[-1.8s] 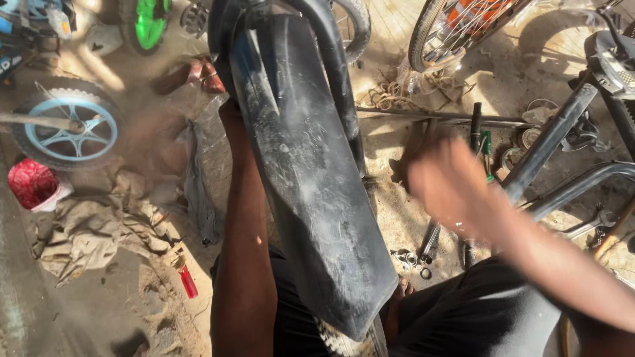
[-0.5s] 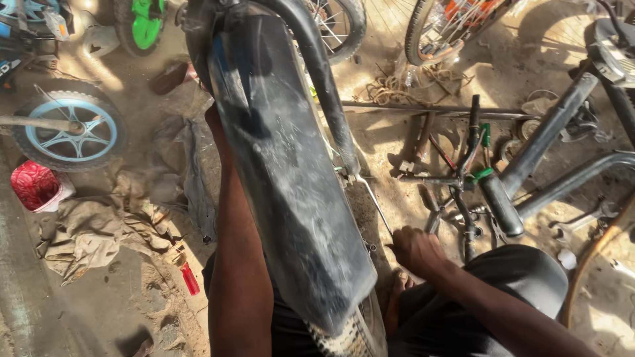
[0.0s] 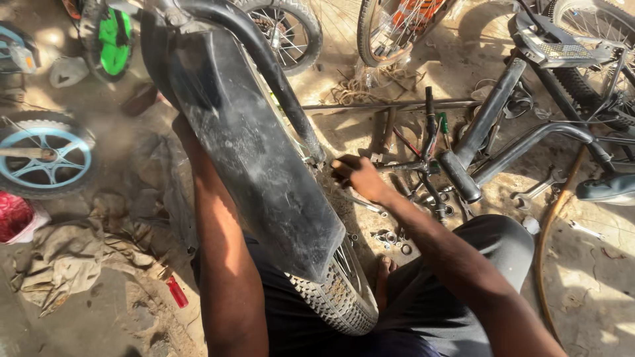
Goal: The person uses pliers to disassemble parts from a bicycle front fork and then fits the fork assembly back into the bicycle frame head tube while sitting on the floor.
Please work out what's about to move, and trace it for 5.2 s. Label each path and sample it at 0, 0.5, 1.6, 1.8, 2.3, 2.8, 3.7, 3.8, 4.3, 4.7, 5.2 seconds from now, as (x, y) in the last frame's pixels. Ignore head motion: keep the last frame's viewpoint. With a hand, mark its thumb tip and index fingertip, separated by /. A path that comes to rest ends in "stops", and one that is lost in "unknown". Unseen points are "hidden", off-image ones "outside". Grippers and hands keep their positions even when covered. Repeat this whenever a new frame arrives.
black bicycle fork with mudguard: (238, 119) (223, 120) (261, 46) (235, 42) (227, 64) (177, 123) (174, 149) (175, 153) (200, 162) (205, 152) (202, 156)
large spoked bicycle wheel with green wire: (327, 263) (315, 218) (313, 153) (296, 143) (293, 155) (280, 237) (275, 231) (275, 234) (293, 229) (292, 231) (295, 227)
thin metal socket wrench: hidden hidden hidden hidden (467, 128) (356, 207) (318, 196) (317, 197) (299, 150) (322, 195) (336, 219)
left hand: (216, 89)/(218, 87) (209, 98)/(210, 93) (252, 94)/(237, 87) (237, 98)/(230, 97) (215, 106)/(207, 106) (169, 136)/(162, 129) (191, 176)/(187, 170) (195, 174)/(192, 169) (203, 174)/(200, 169) (207, 165)/(205, 159) (202, 166)/(201, 161)
right hand: (338, 166)/(336, 169) (325, 164)/(323, 165) (534, 100)/(558, 97) (511, 77)/(515, 80) (420, 123)/(417, 139) (364, 215)/(364, 201) (335, 212)/(326, 203) (331, 220)/(326, 214) (284, 147)/(278, 130) (350, 211)/(350, 211) (330, 213)/(322, 198)

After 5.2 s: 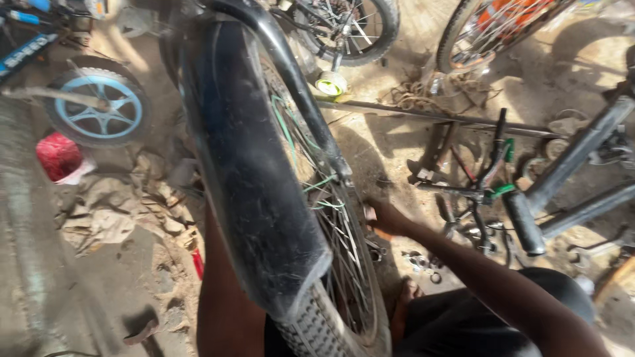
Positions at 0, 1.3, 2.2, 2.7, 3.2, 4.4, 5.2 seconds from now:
black bicycle fork with mudguard: (248, 139) (290, 131) (164, 90) outside (101, 191) (320, 159) (370, 156)
large spoked bicycle wheel with green wire: (327, 228) (347, 272) (313, 149) (288, 107) (324, 57) (347, 78) (347, 78)
thin metal socket wrench: (369, 226) hidden (361, 175) stops
beige rag: (104, 213) (104, 213) (104, 213) (104, 213) (104, 213) (104, 213) (128, 210)
left hand: (246, 149)/(246, 144) (248, 95)/(250, 88) outside (138, 117)/(130, 116) (158, 186)/(154, 189) (336, 199)/(325, 194) (218, 240)/(195, 232)
right hand: (363, 218)/(358, 202) (414, 250)/(409, 228) (427, 215)/(456, 174) (360, 123)/(384, 65) (365, 81)/(362, 40) (339, 171)/(330, 143) (405, 132)/(391, 134)

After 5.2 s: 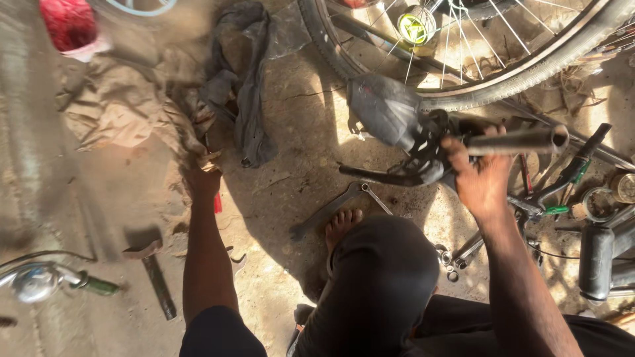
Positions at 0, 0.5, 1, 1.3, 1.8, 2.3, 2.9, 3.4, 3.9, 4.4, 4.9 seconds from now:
black bicycle fork with mudguard: (437, 144) (400, 128) (408, 124) (409, 120) (389, 128) (373, 136) (379, 134) (366, 121) (376, 116) (476, 187) (498, 207)
beige rag: (124, 107) (215, 148) (36, 126) (101, 150) (197, 186) stops
metal pliers: hidden hidden hidden hidden hidden hidden hidden hidden hidden (529, 309) (539, 321)
red-handled screwdriver: (217, 202) (299, 228) (324, 202) stops
left hand: (217, 168)/(193, 152) (288, 200)/(275, 187) (190, 225)/(180, 221) (170, 238)/(167, 241) (295, 164)/(284, 111) (356, 164)/(355, 80) (364, 177)/(365, 101) (353, 151)/(350, 98) (369, 132)/(349, 98) (463, 190)/(462, 151) (481, 244)/(498, 175)
right hand: (495, 132)/(474, 127) (427, 126)/(436, 109) (413, 125)/(429, 110) (411, 117)/(432, 100) (386, 120)/(408, 79) (381, 126)/(386, 99) (386, 151)/(391, 119) (568, 257)/(577, 224) (438, 332)/(434, 331) (516, 307)/(524, 309) (504, 339)/(498, 331)

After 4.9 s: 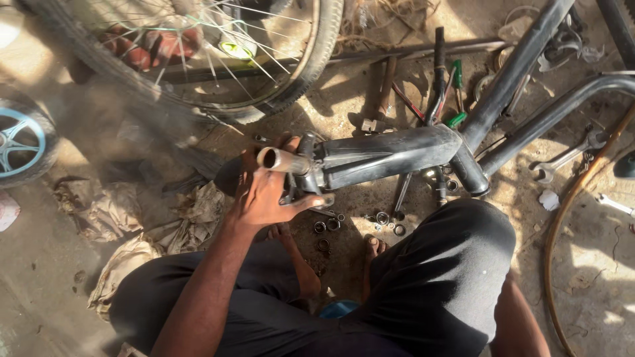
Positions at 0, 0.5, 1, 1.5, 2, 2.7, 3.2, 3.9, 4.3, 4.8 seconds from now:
black bicycle fork with mudguard: (313, 167) (310, 164) (320, 164) (323, 167) (328, 168) (332, 174) (321, 173) stops
metal pliers: (479, 217) (474, 230) (466, 250) (354, 198) (359, 196) (346, 209) (340, 196) (362, 189) (354, 187) (349, 188)
left hand: (320, 204)/(295, 143) (318, 195)/(287, 142) (326, 191)/(296, 139) (330, 200)/(297, 150) (335, 212)/(298, 150) (329, 206)/(306, 155) (329, 210)/(300, 148) (337, 204)/(304, 141) (334, 203)/(300, 142) (326, 195)/(306, 147)
right hand: (469, 248)/(465, 244) (521, 252)/(506, 234) (467, 255)/(460, 245) (349, 223)/(359, 191) (366, 242)/(367, 192) (349, 236)/(344, 181) (350, 228)/(326, 186) (371, 230)/(361, 178) (373, 217)/(355, 194) (349, 223)/(346, 173)

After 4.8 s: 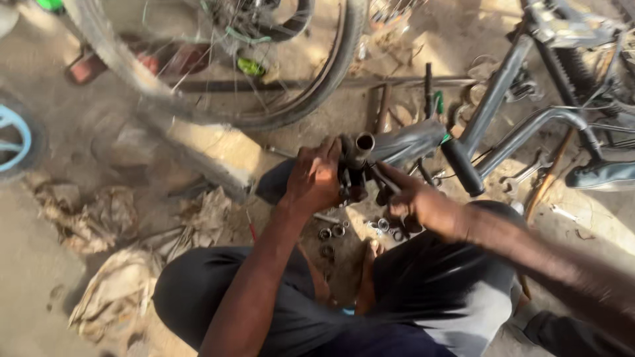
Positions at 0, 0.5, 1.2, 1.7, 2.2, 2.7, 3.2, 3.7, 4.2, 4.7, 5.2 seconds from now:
black bicycle fork with mudguard: (357, 164) (351, 167) (346, 159) (321, 129) (335, 155) (366, 170) (365, 175) (365, 164) (359, 168) (364, 162) (362, 157)
metal pliers: (383, 180) (375, 181) (373, 184) (414, 148) (375, 206) (383, 219) (385, 217) (382, 210) stops
left hand: (357, 187)/(340, 142) (352, 194)/(332, 142) (341, 183)/(323, 156) (329, 147)/(304, 126) (325, 157)/(321, 138) (356, 187)/(358, 152) (357, 182)/(353, 155) (356, 178)/(353, 150) (355, 179)/(352, 147) (355, 177)/(353, 146) (357, 171)/(347, 141)
right hand: (383, 213)/(379, 167) (394, 222)/(385, 171) (394, 229)/(371, 181) (423, 183)/(406, 147) (406, 248)/(383, 209) (420, 266)/(380, 223) (403, 255)/(400, 213) (413, 249)/(378, 216) (401, 242)/(396, 210) (419, 231)/(376, 213) (407, 232)/(388, 211)

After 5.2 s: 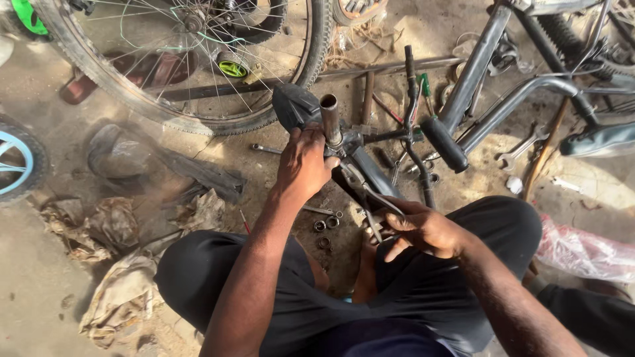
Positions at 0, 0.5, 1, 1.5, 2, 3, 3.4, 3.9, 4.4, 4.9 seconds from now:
black bicycle fork with mudguard: (337, 147) (337, 148) (312, 156) (344, 134) (338, 142) (352, 144) (331, 135) (353, 155) stops
metal pliers: (365, 195) (361, 192) (350, 186) (356, 174) (356, 202) (385, 185) (407, 177) (377, 189) stops
left hand: (335, 162)/(321, 134) (332, 164)/(323, 137) (310, 166)/(300, 139) (332, 146)/(323, 130) (338, 152)/(319, 135) (357, 143)/(326, 132) (337, 143)/(306, 122) (356, 168)/(340, 122) (364, 172)/(343, 127) (361, 171)/(337, 130)
right hand: (388, 214)/(371, 197) (394, 204)/(356, 201) (350, 218)/(354, 191) (358, 202)/(355, 179) (365, 230)/(359, 207) (377, 219)/(384, 184) (388, 211)/(397, 173) (385, 230)/(381, 181) (381, 224)/(378, 171) (384, 234)/(382, 176)

